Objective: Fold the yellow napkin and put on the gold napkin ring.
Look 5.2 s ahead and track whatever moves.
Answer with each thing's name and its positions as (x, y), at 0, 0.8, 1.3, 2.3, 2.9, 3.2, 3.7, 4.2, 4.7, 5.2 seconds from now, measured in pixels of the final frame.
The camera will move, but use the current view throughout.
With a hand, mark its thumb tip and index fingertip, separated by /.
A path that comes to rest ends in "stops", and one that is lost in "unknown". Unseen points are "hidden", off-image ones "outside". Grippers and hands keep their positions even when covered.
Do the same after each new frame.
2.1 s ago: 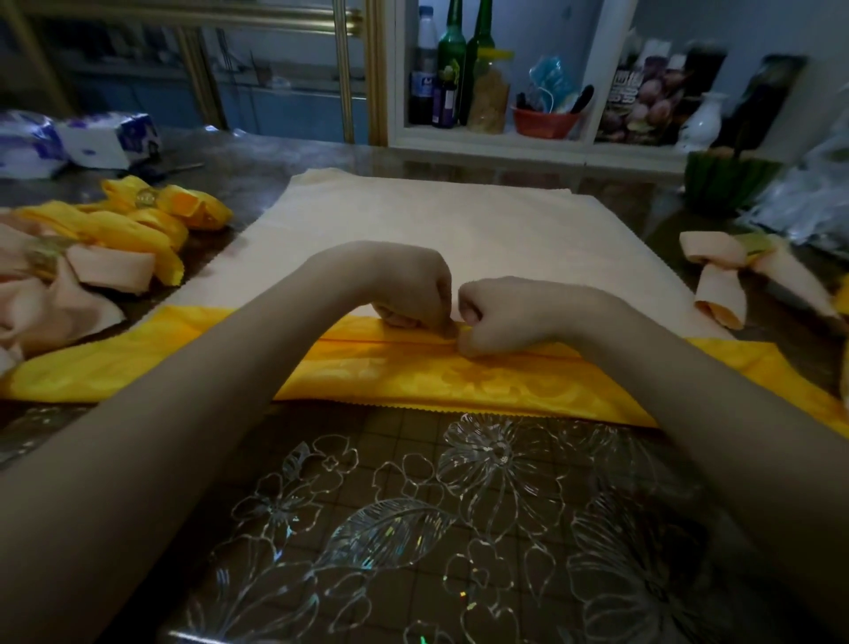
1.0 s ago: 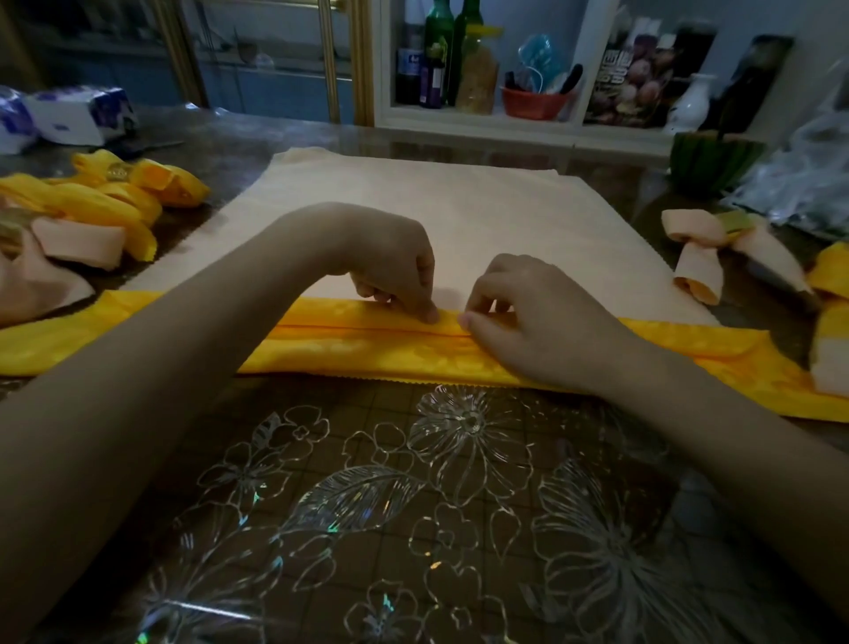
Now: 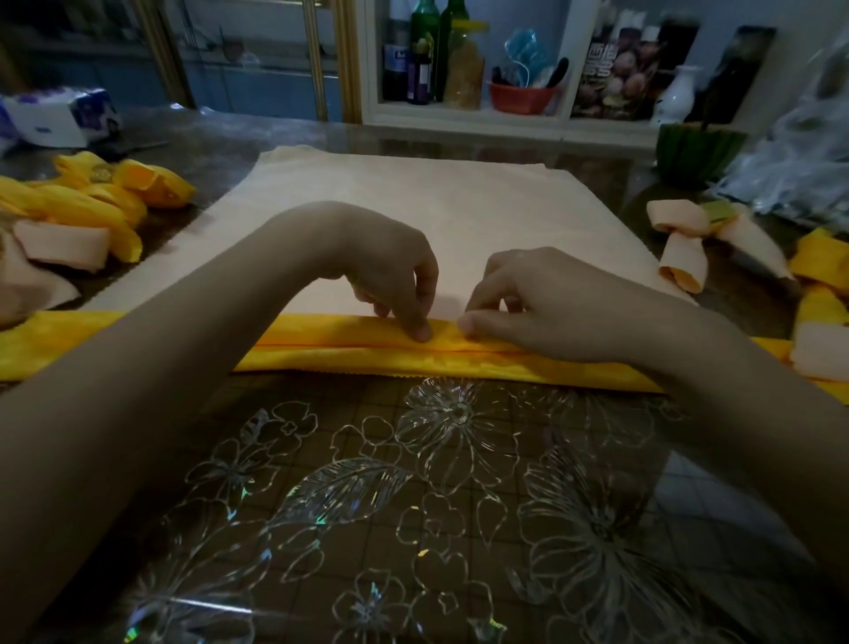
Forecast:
yellow napkin: (440, 347) (453, 370) (453, 372) (441, 372) (406, 368) (397, 365) (427, 359) (475, 292) (444, 288) (505, 362)
left hand: (433, 327)/(425, 313) (434, 372)/(433, 347) (477, 374)/(462, 362) (542, 371)/(549, 380) (533, 394)/(527, 385) (495, 357)/(473, 340) (406, 363)/(397, 351) (449, 300)/(428, 296) (376, 307)/(367, 299) (473, 291)/(468, 288)
right hand: (452, 317)/(449, 318) (461, 358)/(469, 363) (474, 382)/(516, 359) (632, 355)/(708, 367) (551, 345)/(540, 331) (511, 388)/(500, 371) (525, 364)/(525, 355) (539, 352)/(534, 337) (510, 349)/(503, 323) (513, 333)/(506, 336)

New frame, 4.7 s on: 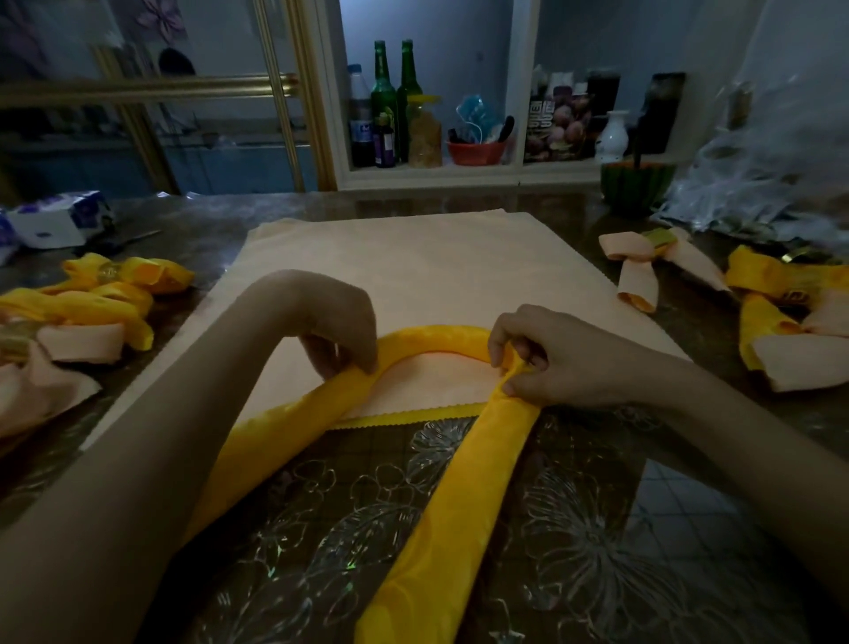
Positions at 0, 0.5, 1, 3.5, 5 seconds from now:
yellow napkin: (431, 340) (492, 399) (487, 421) (476, 343) (418, 333)
gold napkin ring: hidden hidden hidden (657, 205) (542, 360)
left hand: (373, 364)/(364, 357) (456, 340)/(452, 338) (504, 322)/(474, 339) (465, 333)/(475, 299) (526, 359)/(537, 309)
right hand: (496, 386)/(486, 365) (495, 372)/(490, 377) (493, 438)/(529, 426) (654, 212)/(665, 181) (532, 364)/(540, 372)

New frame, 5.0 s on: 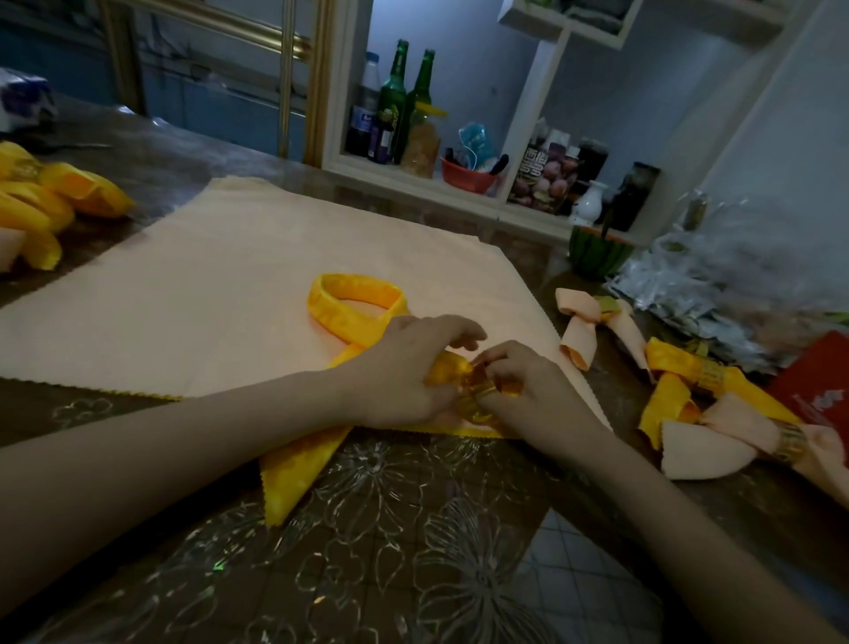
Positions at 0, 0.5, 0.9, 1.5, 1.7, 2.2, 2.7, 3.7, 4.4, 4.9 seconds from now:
yellow napkin: (365, 332) (361, 326) (376, 314) (381, 349) (377, 350) (393, 349) (396, 378) (441, 351) (451, 309) (440, 317)
gold napkin ring: (479, 390) (464, 370) (432, 338) (427, 344) (416, 344) (438, 348) (443, 355) (410, 329) (465, 290) (454, 293)
left hand: (465, 386)/(486, 340) (459, 389)/(480, 344) (442, 359)/(457, 304) (404, 287)/(422, 269) (416, 293)/(385, 290) (417, 318)/(419, 279) (419, 360)/(435, 335) (414, 355)/(428, 307) (442, 257)/(437, 299) (449, 266)/(449, 293)
right hand: (469, 392)/(474, 402) (487, 350)/(471, 364) (495, 388)/(497, 368) (442, 347)/(441, 352) (441, 371)/(431, 369) (437, 342)/(443, 337) (438, 360)/(426, 355) (477, 311)/(460, 326) (504, 292)/(499, 287) (480, 297)/(457, 281)

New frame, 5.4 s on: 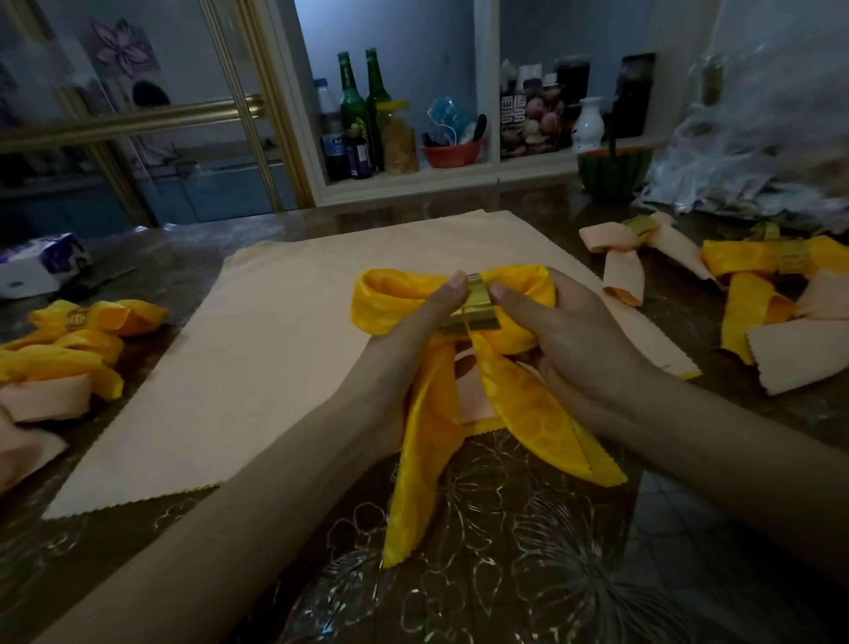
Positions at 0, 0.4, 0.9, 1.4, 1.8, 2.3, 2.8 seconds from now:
yellow napkin: (467, 329) (459, 335) (450, 326) (469, 338) (475, 335) (448, 314) (483, 304)
gold napkin ring: (474, 304) (470, 313) (447, 300) (473, 315) (486, 314) (456, 298) (490, 279)
left hand: (468, 289)/(484, 310) (472, 313)/(479, 303) (445, 289)/(460, 290) (472, 307)/(483, 298) (485, 318)/(494, 296) (454, 287)/(484, 287) (488, 298)/(502, 293)
right hand: (488, 279)/(480, 269) (495, 276)/(488, 286) (478, 277)/(449, 319) (491, 288)/(504, 258) (514, 266)/(513, 251) (427, 340)/(440, 299) (470, 328)/(474, 290)

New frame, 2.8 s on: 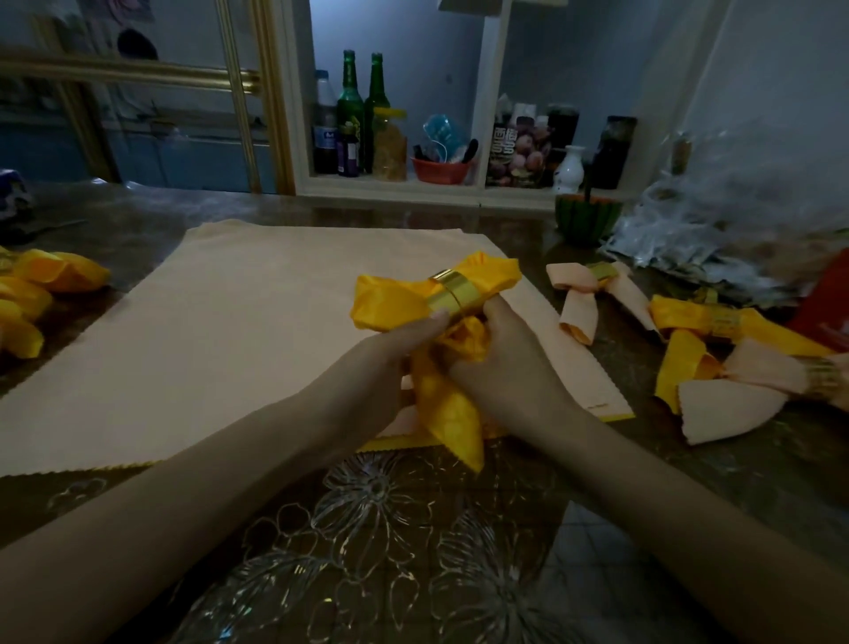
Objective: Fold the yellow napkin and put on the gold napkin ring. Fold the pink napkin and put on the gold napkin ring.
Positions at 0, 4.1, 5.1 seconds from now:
yellow napkin: (444, 319) (643, 316) (643, 316)
gold napkin ring: (455, 295) (637, 302) (637, 302)
pink napkin: (325, 312) (367, 507) (334, 419)
left hand: (450, 314)/(464, 311) (222, 426)/(218, 381) (174, 343)/(154, 354)
right hand: (429, 340)/(438, 303) (511, 463)/(501, 423) (487, 379)/(508, 370)

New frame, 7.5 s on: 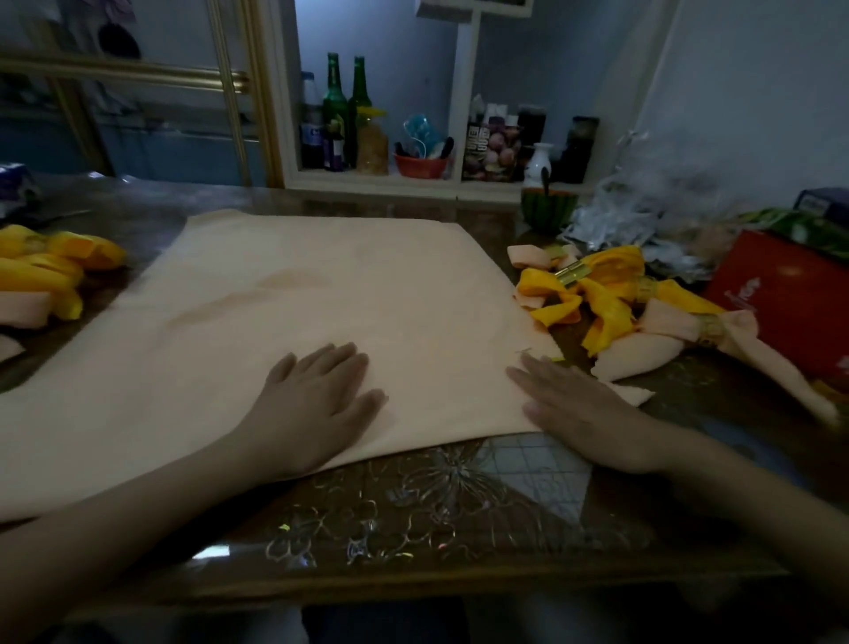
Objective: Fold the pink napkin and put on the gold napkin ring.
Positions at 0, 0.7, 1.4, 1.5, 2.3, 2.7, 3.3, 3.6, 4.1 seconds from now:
pink napkin: (358, 378) (299, 387) (294, 390) (302, 394) (298, 411) (292, 417) (292, 414) (295, 419) (296, 412)
left hand: (381, 391)/(374, 345) (219, 434)/(220, 376) (238, 295)/(237, 266) (255, 299)/(251, 272) (245, 304)/(266, 307) (277, 298)/(273, 290) (277, 289)/(275, 296) (285, 294)/(285, 295) (281, 306)/(289, 298)
right hand: (519, 407)/(498, 364) (381, 400)/(378, 356) (329, 301)/(325, 288) (331, 292)/(324, 281) (353, 273)/(337, 267) (299, 312)/(308, 281) (324, 299)/(310, 301) (313, 290)/(312, 303) (308, 309)/(302, 297)

